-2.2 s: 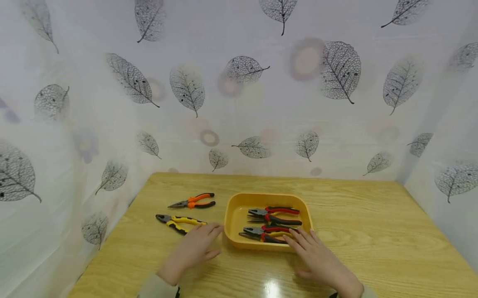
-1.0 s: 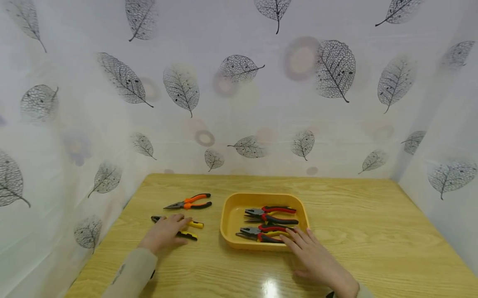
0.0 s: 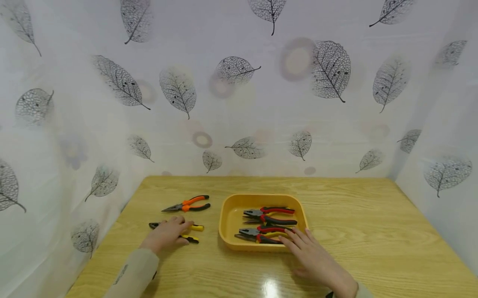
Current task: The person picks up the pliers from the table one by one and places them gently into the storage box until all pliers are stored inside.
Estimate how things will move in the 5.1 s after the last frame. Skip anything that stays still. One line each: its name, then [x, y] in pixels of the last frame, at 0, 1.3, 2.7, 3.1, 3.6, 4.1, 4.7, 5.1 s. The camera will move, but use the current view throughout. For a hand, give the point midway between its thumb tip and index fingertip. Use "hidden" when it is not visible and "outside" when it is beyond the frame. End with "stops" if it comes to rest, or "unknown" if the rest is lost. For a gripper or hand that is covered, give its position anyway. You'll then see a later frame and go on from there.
yellow and black pliers: [173, 229] [175, 223] [225, 215] [241, 218] [250, 220] [255, 223] [263, 225] [264, 226]
left hand: [192, 233] [197, 223] [249, 219] [265, 222] [273, 222] [274, 227] [286, 230] [287, 232]

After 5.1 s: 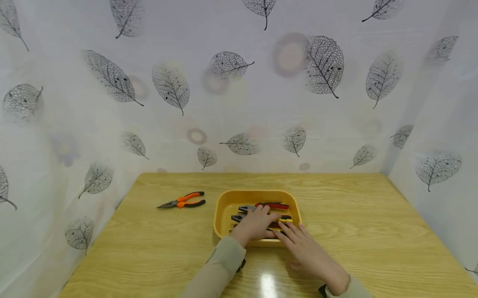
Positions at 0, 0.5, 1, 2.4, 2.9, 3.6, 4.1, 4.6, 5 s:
left hand: [281, 227] [280, 229] [280, 228] [260, 206] [234, 195] [201, 197] [197, 199] [196, 201] [199, 205]

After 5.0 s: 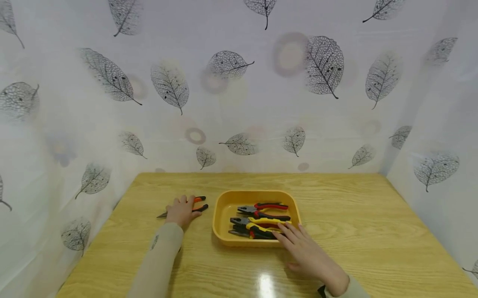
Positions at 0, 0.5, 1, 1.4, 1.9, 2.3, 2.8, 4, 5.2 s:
orange and black needle-nose pliers: [183, 209] [185, 212] [186, 207] [190, 200] [214, 200] [232, 204] [246, 207] [253, 208] [253, 209]
left hand: [198, 205] [199, 209] [201, 203] [205, 196] [230, 198] [250, 203] [264, 207] stops

